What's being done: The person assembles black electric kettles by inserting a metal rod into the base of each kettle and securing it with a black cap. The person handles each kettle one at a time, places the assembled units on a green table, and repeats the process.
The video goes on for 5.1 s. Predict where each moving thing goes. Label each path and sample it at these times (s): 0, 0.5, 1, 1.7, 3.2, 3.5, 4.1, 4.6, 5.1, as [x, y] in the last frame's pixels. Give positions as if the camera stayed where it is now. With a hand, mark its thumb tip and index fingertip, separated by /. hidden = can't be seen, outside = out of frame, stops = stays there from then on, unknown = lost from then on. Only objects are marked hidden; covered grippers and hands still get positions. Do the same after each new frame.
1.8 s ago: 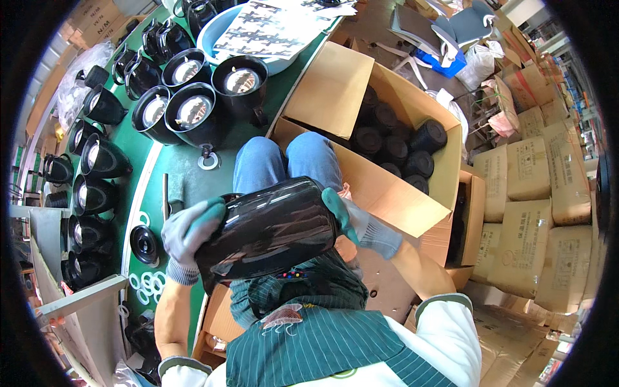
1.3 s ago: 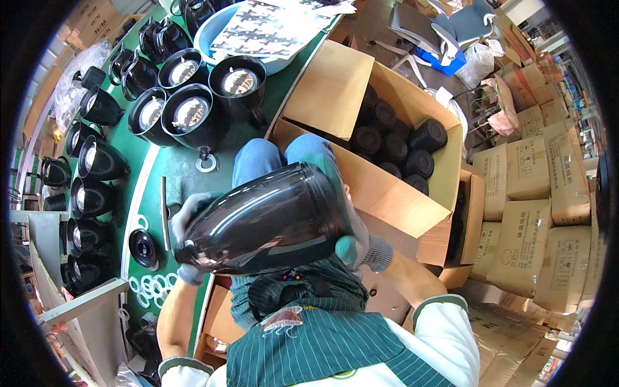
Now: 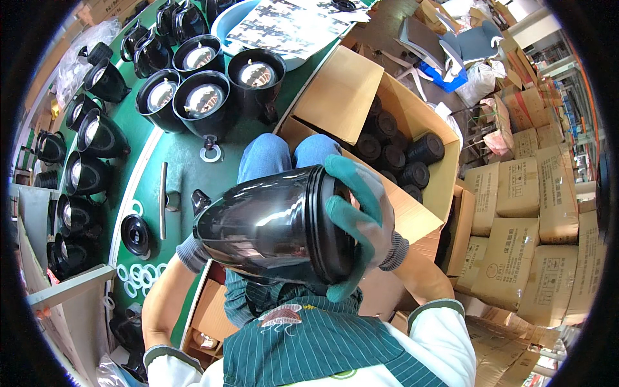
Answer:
glossy black kettle: [263, 226] [279, 223] [268, 219] [251, 212] [287, 249] [290, 254] [281, 262] stops
round black base cap: [336, 226] [337, 199] [333, 198] [318, 199] [294, 218] [296, 224] [309, 222] [280, 234] [278, 228]
metal T-handle wrench: [164, 200] [164, 200] [164, 200] [164, 200] [169, 192] [294, 196] [297, 199] [280, 217] [295, 218]
left hand: [235, 213]/[248, 201] [228, 231]/[238, 215] [221, 218]/[222, 197] [215, 210]/[213, 191] [182, 204]/[167, 191] [272, 231]/[270, 179] [316, 230]/[283, 187] [279, 171]/[292, 164] [345, 176]/[338, 182]
right hand: [333, 295]/[338, 195] [336, 197]/[320, 156] [328, 206]/[320, 163] [325, 252]/[318, 156] [301, 250]/[292, 177] [348, 188]/[303, 158] [289, 165]/[267, 163] [337, 280]/[340, 266] [264, 308]/[276, 289]

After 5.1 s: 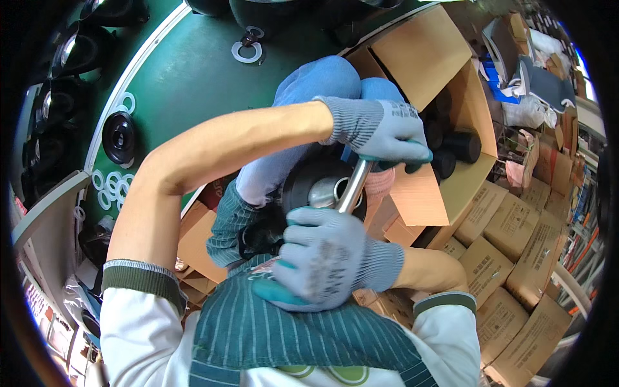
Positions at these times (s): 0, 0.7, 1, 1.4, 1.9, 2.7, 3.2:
glossy black kettle: [295, 208] [316, 227] [326, 145] [116, 31] outside outside outside
round black base cap: [321, 192] [336, 200] [426, 111] hidden hidden hidden hidden
metal T-handle wrench: [352, 191] [187, 92] stops
left hand: [423, 162]/[404, 157] [186, 112]/[169, 92] [241, 212]/[208, 165] unknown
right hand: [276, 290]/[297, 270] [324, 250]/[341, 202] [437, 172]/[404, 127] [298, 109]/[251, 91] [343, 127]/[314, 120] [331, 117]/[303, 120] unknown

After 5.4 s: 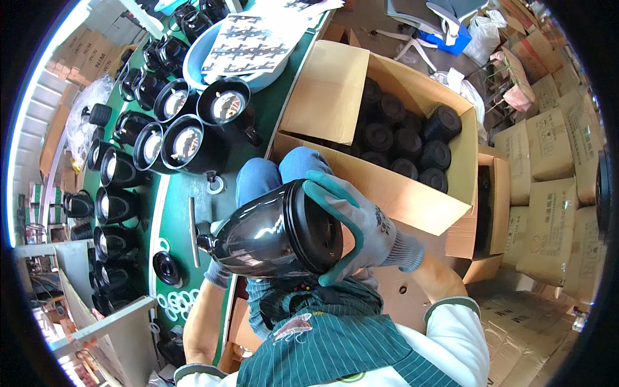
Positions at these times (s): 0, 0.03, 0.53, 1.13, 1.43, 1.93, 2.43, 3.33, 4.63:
glossy black kettle: [266, 232] [265, 236] [260, 250] [260, 238] [276, 251] [253, 252] [247, 243] [227, 258] [285, 276]
round black base cap: [317, 227] [317, 231] [321, 221] [319, 204] [341, 221] [343, 221] [315, 229] [271, 248] [285, 247]
left hand: [241, 230]/[253, 219] [240, 231]/[252, 220] [220, 238]/[208, 218] [218, 237]/[206, 215] [231, 241]/[224, 222] [222, 236]/[212, 213] [220, 233]/[226, 217] [217, 235]/[218, 220] [205, 232]/[190, 226]
right hand: [330, 288]/[311, 185] [330, 291]/[312, 189] [331, 280]/[318, 176] [332, 216]/[315, 162] [333, 204]/[317, 169] [328, 246]/[310, 170] [324, 236]/[301, 175] [296, 312]/[257, 217] [302, 269]/[263, 226]

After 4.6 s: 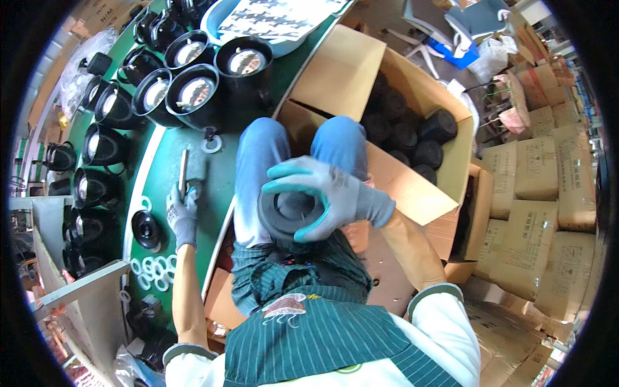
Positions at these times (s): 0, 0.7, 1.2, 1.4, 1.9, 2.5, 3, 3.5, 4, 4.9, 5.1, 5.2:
metal T-handle wrench: [183, 180] [292, 182] [274, 215] [288, 209] [180, 180] [170, 190] stops
glossy black kettle: [292, 235] [267, 260] [267, 260] [267, 260] [284, 246] [247, 170] [55, 133] [85, 113] stops
round black base cap: [293, 206] [293, 208] [272, 232] [277, 229] [284, 220] [295, 122] hidden hidden hidden hidden hidden hidden
glossy black kettle: [94, 94] [94, 94] [94, 94] [94, 94] [94, 94] [94, 94] [94, 94] [94, 94] [77, 39] [284, 183] [273, 185] [268, 184]
left hand: [195, 190]/[179, 182] [315, 218]/[279, 181] [275, 151]/[295, 141] [322, 149]/[335, 145] [168, 182]/[188, 182] [220, 251]/[175, 216] [61, 143]/[47, 145] [104, 104]/[98, 90] [71, 73]/[68, 61] [240, 202]/[238, 168] [239, 192]/[236, 168] [237, 192]/[235, 169]
right hand: [306, 233]/[274, 180] [283, 145]/[260, 150] [313, 273]/[286, 262] [292, 308]/[292, 283] [289, 263]/[281, 209] [313, 138]/[286, 128] [236, 189]/[231, 182] [242, 171]/[233, 179] [236, 160]/[226, 154] [350, 252]/[374, 222] [330, 248]/[353, 216] [330, 244]/[347, 210]

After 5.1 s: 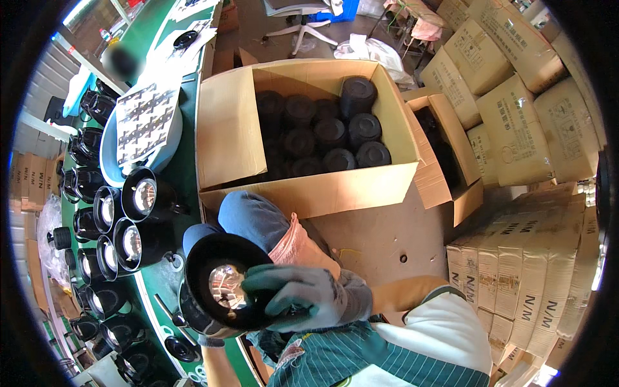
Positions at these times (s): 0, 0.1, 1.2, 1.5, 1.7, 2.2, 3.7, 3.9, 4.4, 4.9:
metal T-handle wrench: [171, 317] [171, 317] [171, 317] [171, 317] [171, 317] [171, 317] [171, 317] [171, 317] [196, 284] [234, 287]
glossy black kettle: [224, 285] [222, 285] [235, 279] [228, 297] [233, 301] [219, 323] [214, 322] [234, 337] [230, 345] [230, 345]
round black base cap: hidden hidden [248, 213] [251, 281] [263, 289] [273, 260] [239, 238] [238, 288] [240, 299] [253, 306]
left hand: [212, 300]/[200, 279] [211, 299]/[201, 279] [221, 288]/[220, 271] [219, 295]/[220, 277] [220, 296]/[227, 278] [198, 322]/[183, 312] [224, 321]/[198, 313] [220, 318]/[195, 308] [212, 306]/[185, 282] [246, 308]/[216, 291]
right hand: [276, 330]/[270, 303] [272, 328]/[263, 301] [272, 251]/[229, 166] [293, 327]/[223, 267] [305, 341]/[239, 283] [288, 289]/[266, 241] [226, 242]/[206, 226] [252, 304]/[210, 282] [242, 256]/[216, 227] [224, 257]/[211, 259]

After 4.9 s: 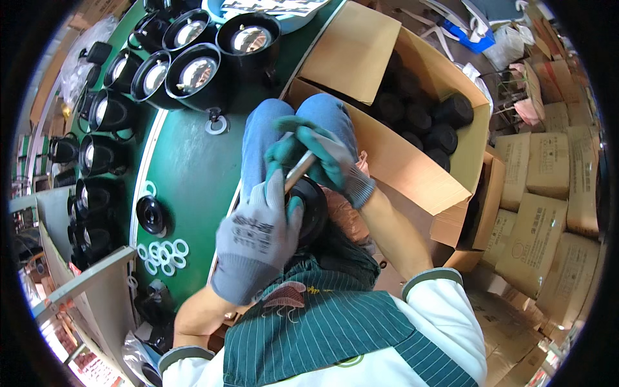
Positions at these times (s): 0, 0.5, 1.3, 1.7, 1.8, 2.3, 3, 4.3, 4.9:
metal T-handle wrench: [292, 178] [279, 207] [207, 184] [181, 187] [178, 184] [178, 184] [178, 184] [178, 184] hidden
glossy black kettle: [302, 237] [302, 237] [287, 249] [286, 206] [290, 164] [85, 91] [111, 55] [119, 61] [119, 61]
round black base cap: [299, 209] [285, 216] [290, 211] [318, 183] [364, 120] hidden hidden hidden hidden
glossy black kettle: [123, 70] [123, 70] [123, 70] [123, 70] [123, 70] [123, 70] [123, 70] [262, 170] [211, 205]
round black base cap: hidden hidden hidden hidden hidden hidden hidden [461, 89] [426, 67]
left hand: [293, 207]/[272, 169] [308, 136]/[339, 124] [205, 144]/[202, 116] [186, 170]/[179, 145] [198, 184]/[184, 154] [87, 134]/[59, 141] [118, 63]/[114, 57] [204, 187]/[196, 158] [245, 151]/[245, 141]
right hand: [305, 142]/[284, 136] [299, 311]/[305, 287] [307, 247]/[307, 176] [308, 250]/[326, 161] [362, 191]/[362, 122] [224, 88]/[196, 91] [343, 111]/[299, 117] [328, 215]/[353, 153] [406, 80]/[420, 78]

